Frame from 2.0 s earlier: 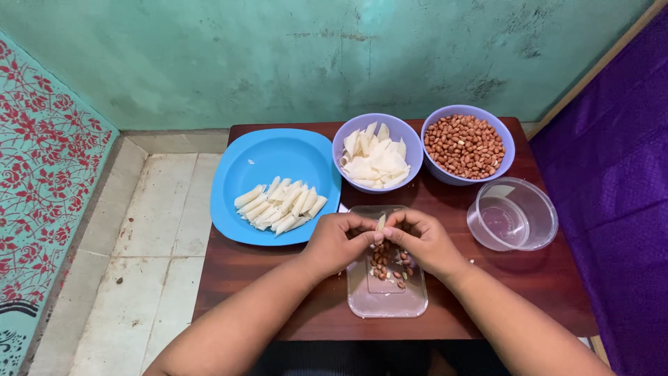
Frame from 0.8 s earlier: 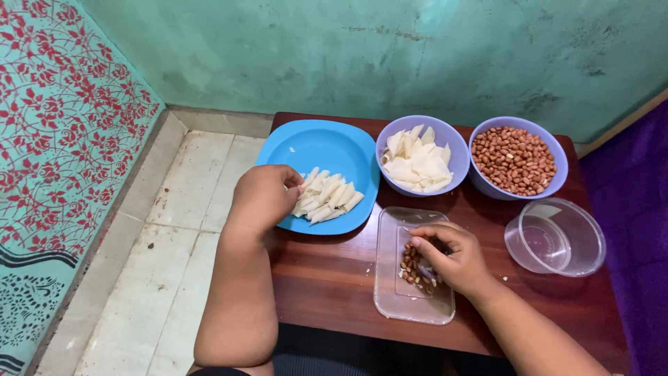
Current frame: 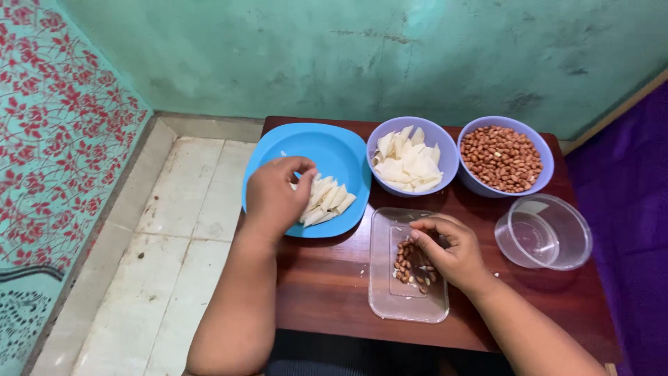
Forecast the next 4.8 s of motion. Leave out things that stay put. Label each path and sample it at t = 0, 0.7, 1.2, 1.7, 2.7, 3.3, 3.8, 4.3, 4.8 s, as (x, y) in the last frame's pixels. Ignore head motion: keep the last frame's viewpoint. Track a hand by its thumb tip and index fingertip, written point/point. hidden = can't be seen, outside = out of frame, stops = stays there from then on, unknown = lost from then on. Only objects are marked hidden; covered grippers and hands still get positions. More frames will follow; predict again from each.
left hand: (312, 174)/(314, 168) (376, 200)/(380, 182) (373, 197)/(376, 178) (396, 221)/(397, 208) (401, 237)/(400, 217) (408, 239)/(412, 237) (393, 238)/(406, 215) (393, 232)/(403, 212) (397, 240)/(407, 219)
right hand: (412, 234)/(412, 224) (415, 173)/(415, 163) (395, 149)/(395, 147) (409, 240)/(404, 238) (410, 240)/(416, 217) (418, 238)/(421, 213) (423, 238)/(422, 234) (409, 247)/(409, 239) (408, 246)/(411, 238)

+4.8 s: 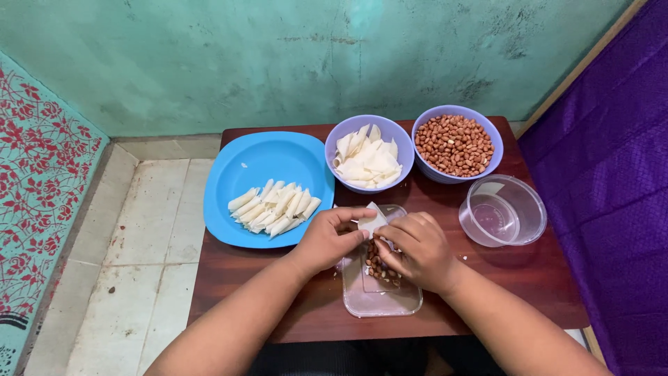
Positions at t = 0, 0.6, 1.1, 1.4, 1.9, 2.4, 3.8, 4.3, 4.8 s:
left hand: (366, 238)/(373, 216) (365, 242)/(370, 214) (371, 233)/(374, 205) (369, 230)/(370, 202) (369, 222)/(374, 215) (366, 230)/(371, 221) (370, 226)/(373, 218) (374, 234)/(376, 218) (372, 233)/(377, 222)

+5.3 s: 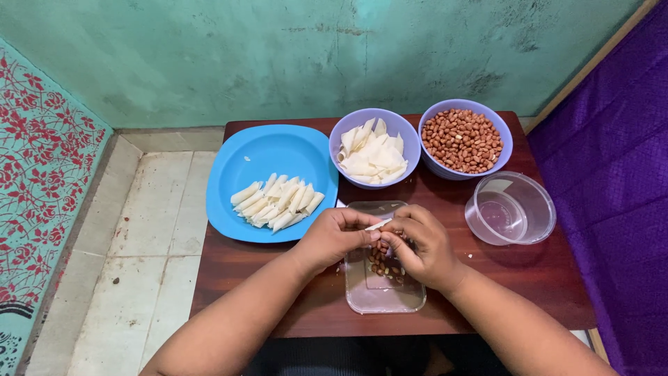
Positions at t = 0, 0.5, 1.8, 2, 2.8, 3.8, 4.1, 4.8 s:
left hand: (381, 236)/(382, 222) (377, 229)/(381, 219) (377, 231)/(383, 225) (379, 232)/(378, 203) (377, 229)/(379, 221) (376, 229)/(379, 220) (377, 234)/(379, 224) (259, 209)/(261, 204)

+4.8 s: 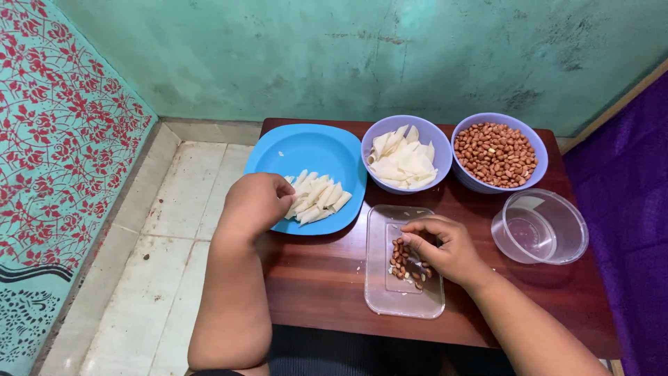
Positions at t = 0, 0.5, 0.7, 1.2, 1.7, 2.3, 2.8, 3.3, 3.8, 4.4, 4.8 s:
white pastry wrapper: hidden hidden hidden hidden hidden hidden (382, 161) (399, 226) (400, 237) stops
left hand: (287, 200)/(290, 197) (287, 205)/(292, 205) (289, 206)/(293, 204) (317, 175)/(318, 172) (380, 205)/(385, 196) (372, 196)/(374, 179) (367, 192)/(369, 173) (400, 236)/(398, 194) (395, 240)/(402, 212) (391, 237)/(404, 200) (393, 239)/(406, 201)
right hand: (404, 237)/(405, 230) (404, 238)/(404, 232) (404, 237)/(404, 231) (405, 233)/(405, 226) (420, 213)/(421, 206) (388, 171)/(383, 157) (383, 161)/(381, 151) (415, 222)/(411, 214) (409, 228)/(406, 228) stops

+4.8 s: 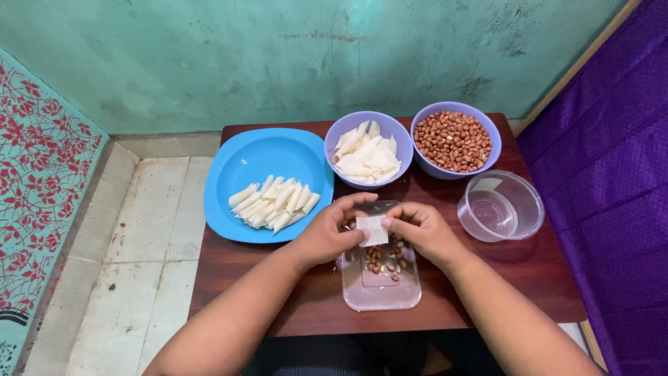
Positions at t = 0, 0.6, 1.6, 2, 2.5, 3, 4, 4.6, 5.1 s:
white pastry wrapper: (373, 230) (369, 221) (365, 214) (365, 221) (372, 233) (369, 218) (370, 214) stops
left hand: (367, 235)/(376, 196) (359, 225)/(364, 212) (359, 223)/(368, 202) (360, 220)/(362, 211) (375, 231)/(379, 221) (363, 217)/(367, 213) (375, 234)/(377, 213) (370, 233)/(377, 215) (368, 231)/(375, 216)
right hand: (383, 223)/(381, 221) (390, 224)/(389, 220) (388, 233)/(388, 228) (396, 220)/(393, 216) (384, 230)/(382, 231) (384, 235)/(383, 228) (376, 233)/(375, 228) (380, 232)/(371, 223) (381, 230)/(370, 220)

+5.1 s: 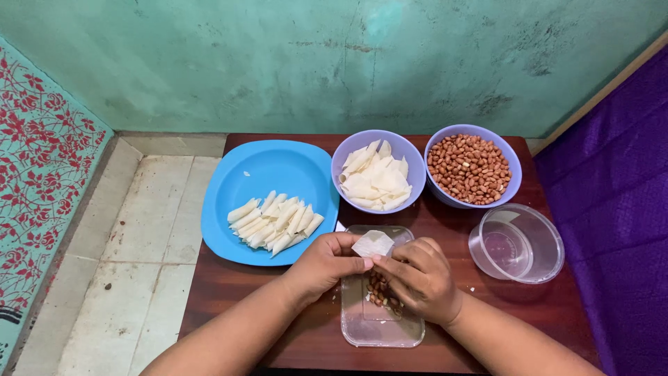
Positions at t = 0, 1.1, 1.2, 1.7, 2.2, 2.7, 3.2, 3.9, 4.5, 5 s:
white pastry wrapper: (373, 244) (374, 254) stops
left hand: (372, 265)/(380, 247) (376, 268)/(386, 251) (377, 268)/(386, 251) (371, 259)/(383, 253) (378, 270)/(384, 261) (375, 261)/(383, 259) (377, 270)/(385, 259) (370, 264)/(376, 265) (373, 259)/(377, 246) (377, 262)/(381, 248)
right hand: (386, 266)/(376, 255) (384, 266)/(384, 262) (383, 266)/(385, 261) (385, 268)/(385, 262) (385, 262)/(389, 258) (383, 263)/(384, 256) (386, 262)/(388, 258) (378, 264)/(379, 248) (380, 262)/(377, 250) (381, 259)/(382, 248)

